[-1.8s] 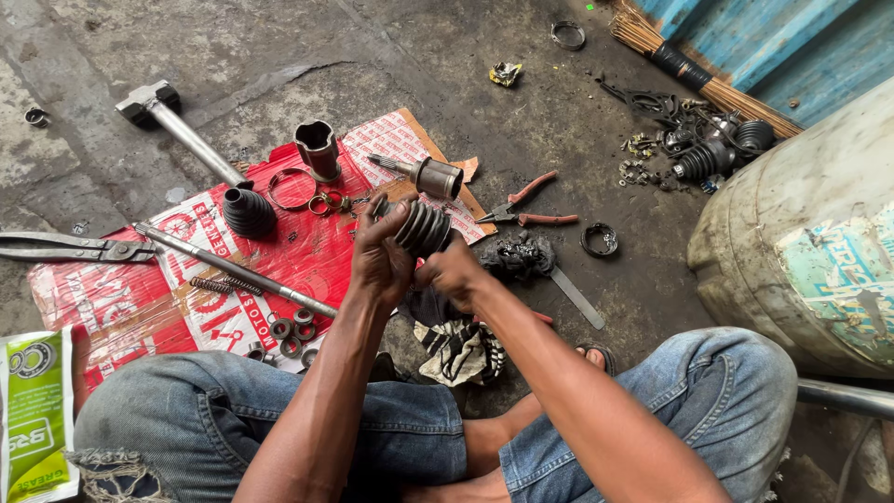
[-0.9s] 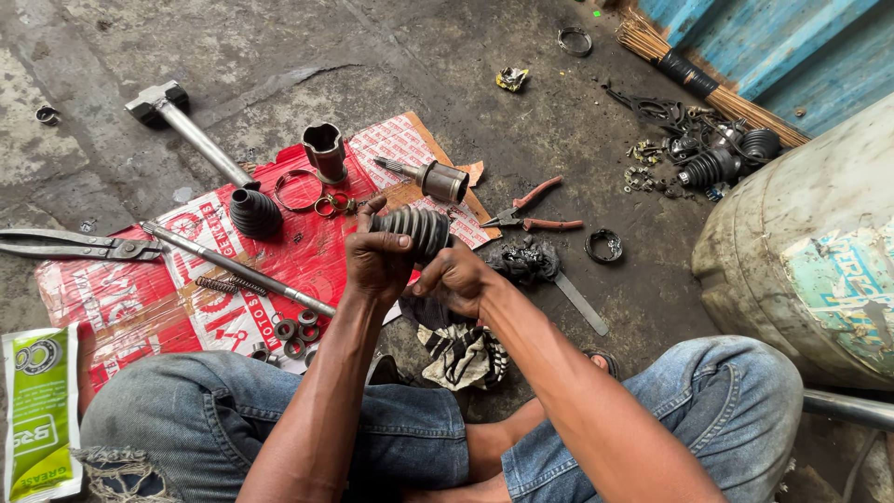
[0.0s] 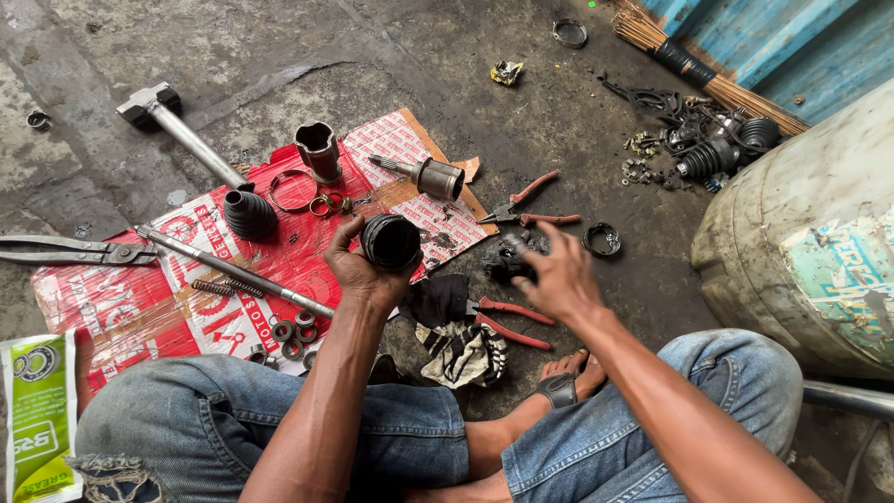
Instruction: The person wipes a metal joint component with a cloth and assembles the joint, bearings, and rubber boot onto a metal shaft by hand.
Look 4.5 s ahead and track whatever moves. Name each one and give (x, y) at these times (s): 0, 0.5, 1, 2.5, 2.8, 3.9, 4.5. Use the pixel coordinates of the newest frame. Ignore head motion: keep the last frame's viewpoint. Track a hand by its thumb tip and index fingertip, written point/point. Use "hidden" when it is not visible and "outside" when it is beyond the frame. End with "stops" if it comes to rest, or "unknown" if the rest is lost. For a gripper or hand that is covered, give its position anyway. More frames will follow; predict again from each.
black ribbed rubber CV boot: (390, 242) (394, 245) (417, 252) (454, 267) (447, 267) (451, 276) (455, 277)
left hand: (356, 219)/(382, 212) (364, 222)/(386, 217) (391, 224)/(418, 221) (436, 245)/(459, 244) (432, 233)/(450, 240) (448, 239)/(456, 249) (446, 243)/(449, 247)
right hand: (516, 287)/(517, 252) (509, 271)/(514, 285) (502, 278)/(525, 280) (506, 271)/(485, 272) (503, 276)/(454, 269) (508, 269)/(470, 265) (480, 326)/(466, 295)

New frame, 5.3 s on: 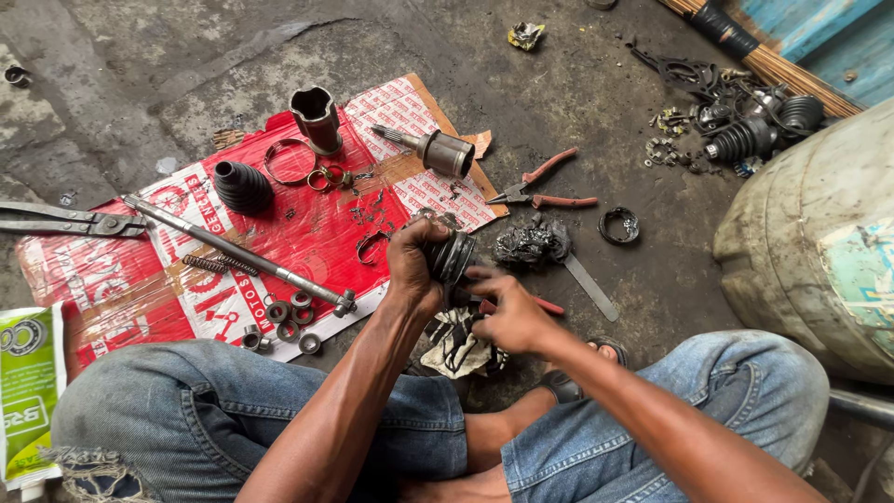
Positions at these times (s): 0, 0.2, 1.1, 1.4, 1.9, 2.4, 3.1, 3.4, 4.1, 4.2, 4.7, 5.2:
black ribbed rubber CV boot: (448, 256) (444, 242) (415, 235) (418, 240) (434, 245) (445, 248) (429, 244) (425, 236) (415, 235) (417, 235) (422, 241) (378, 215)
left hand: (440, 230)/(437, 226) (426, 230)/(420, 207) (378, 204)/(405, 203) (392, 205)/(421, 209) (416, 205)/(432, 213) (423, 221)/(443, 217) (403, 220)/(424, 213) (396, 198)/(408, 200) (367, 191)/(382, 180) (368, 189)/(406, 184) (373, 184)/(408, 198) (315, 175)/(343, 203)
right hand: (477, 325)/(464, 291) (501, 327)/(461, 271) (512, 264)/(522, 254) (509, 264)/(527, 256) (483, 278)/(485, 257) (493, 261)/(492, 267) (460, 277)/(461, 268) (434, 280)/(439, 251) (432, 277)/(448, 218) (428, 299)/(420, 271) (434, 275)/(425, 244) (447, 304)/(431, 225)

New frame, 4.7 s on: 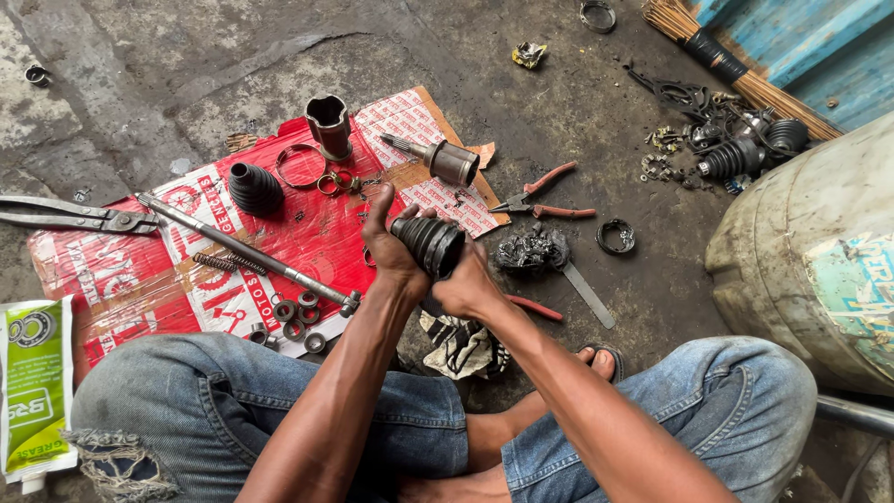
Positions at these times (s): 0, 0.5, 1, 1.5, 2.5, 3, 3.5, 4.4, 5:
black ribbed rubber CV boot: (429, 245) (387, 218) (400, 228) (406, 227) (459, 252) (470, 266) (458, 254) (470, 265) (467, 267)
left hand: (384, 187)/(416, 203) (326, 178)/(353, 205) (350, 199)/(395, 199) (380, 194)/(392, 196) (470, 274)/(457, 192) (477, 281)/(485, 213) (468, 274)/(453, 200) (466, 272)/(482, 219) (469, 279)/(468, 216)
right hand: (440, 279)/(431, 248) (456, 307)/(439, 229) (547, 282)/(560, 253) (538, 268)/(551, 259) (530, 263)/(533, 234) (494, 305)/(483, 272) (506, 280)/(498, 238) (486, 306)/(481, 272) (494, 297)/(485, 272)

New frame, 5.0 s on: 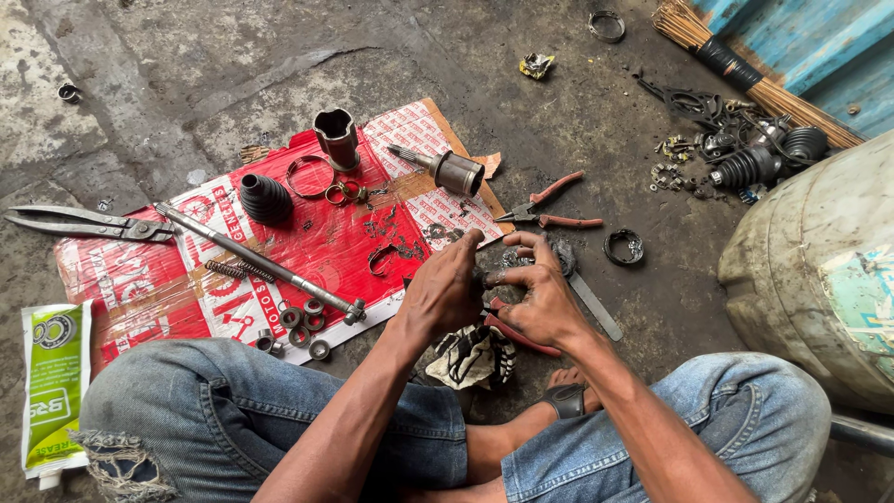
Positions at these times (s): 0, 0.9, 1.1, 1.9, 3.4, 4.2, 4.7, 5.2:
black ribbed rubber CV boot: (472, 279) (460, 270) (434, 255) (442, 255) (406, 235) (419, 245) (425, 251) (443, 258)
left hand: (474, 292)/(474, 229) (468, 287)/(455, 221) (456, 248)/(429, 231) (412, 231)/(438, 226) (368, 238)/(395, 206) (398, 213)/(428, 218) (405, 214)/(429, 221) (423, 232)/(454, 231)
right hand: (498, 311)/(490, 285) (501, 302)/(493, 274) (523, 289)/(512, 259) (487, 287)/(452, 256) (501, 300)/(481, 249) (566, 309)/(582, 265) (568, 316)/(556, 292) (583, 282)/(571, 256)

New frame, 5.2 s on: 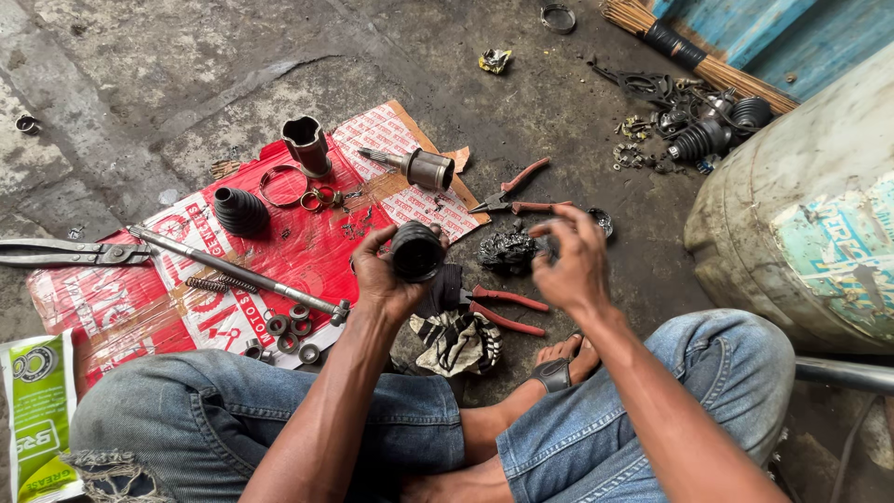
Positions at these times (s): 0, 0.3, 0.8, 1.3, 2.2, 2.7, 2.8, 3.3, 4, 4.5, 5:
black ribbed rubber CV boot: (415, 251) (415, 254) (422, 256) (418, 255) (388, 238) (391, 243) (392, 244) (401, 248) (421, 248) (427, 258) (421, 259)
left hand: (392, 229)/(423, 225) (393, 223)/(420, 223) (404, 227)/(421, 229) (399, 226)/(413, 224) (357, 218)/(379, 214) (363, 221)/(386, 217) (362, 220)/(387, 218) (373, 234)/(409, 219) (392, 218)/(421, 224) (411, 216)/(423, 228) (407, 227)/(368, 227)
right hand: (550, 259)/(537, 236) (484, 281)/(453, 264) (453, 251)/(456, 259) (438, 305)/(438, 261) (544, 284)/(538, 246) (539, 275)/(550, 281) (532, 277)/(540, 273) (544, 272)/(549, 249) (477, 296)/(466, 259) (477, 279)/(445, 263) (435, 320)/(438, 281)

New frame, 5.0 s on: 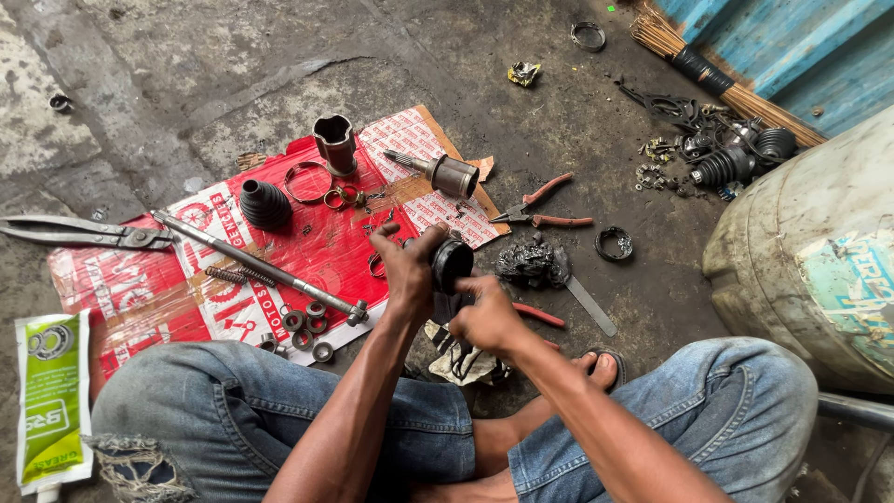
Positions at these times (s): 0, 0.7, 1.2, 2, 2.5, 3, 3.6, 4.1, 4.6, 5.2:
black ribbed rubber CV boot: (448, 263) (438, 257) (438, 252) (413, 246) (423, 248) (444, 260) (449, 269) (457, 275) (443, 268) (438, 263)
left hand: (438, 230)/(396, 227) (401, 210)/(432, 228) (397, 213)/(413, 225) (387, 215)/(407, 217) (400, 218)/(425, 221) (417, 234)/(450, 228) (435, 235)/(450, 232) (448, 240)/(454, 238) (423, 241)/(430, 227) (419, 223)/(439, 229)
right hand: (457, 325)/(462, 286) (459, 308)/(453, 281) (436, 313)/(440, 307) (596, 300)/(588, 257) (574, 302)/(578, 313) (564, 291)/(571, 300) (537, 287)/(534, 268) (488, 280)/(479, 278) (449, 337)/(438, 297) (510, 270)/(462, 267)

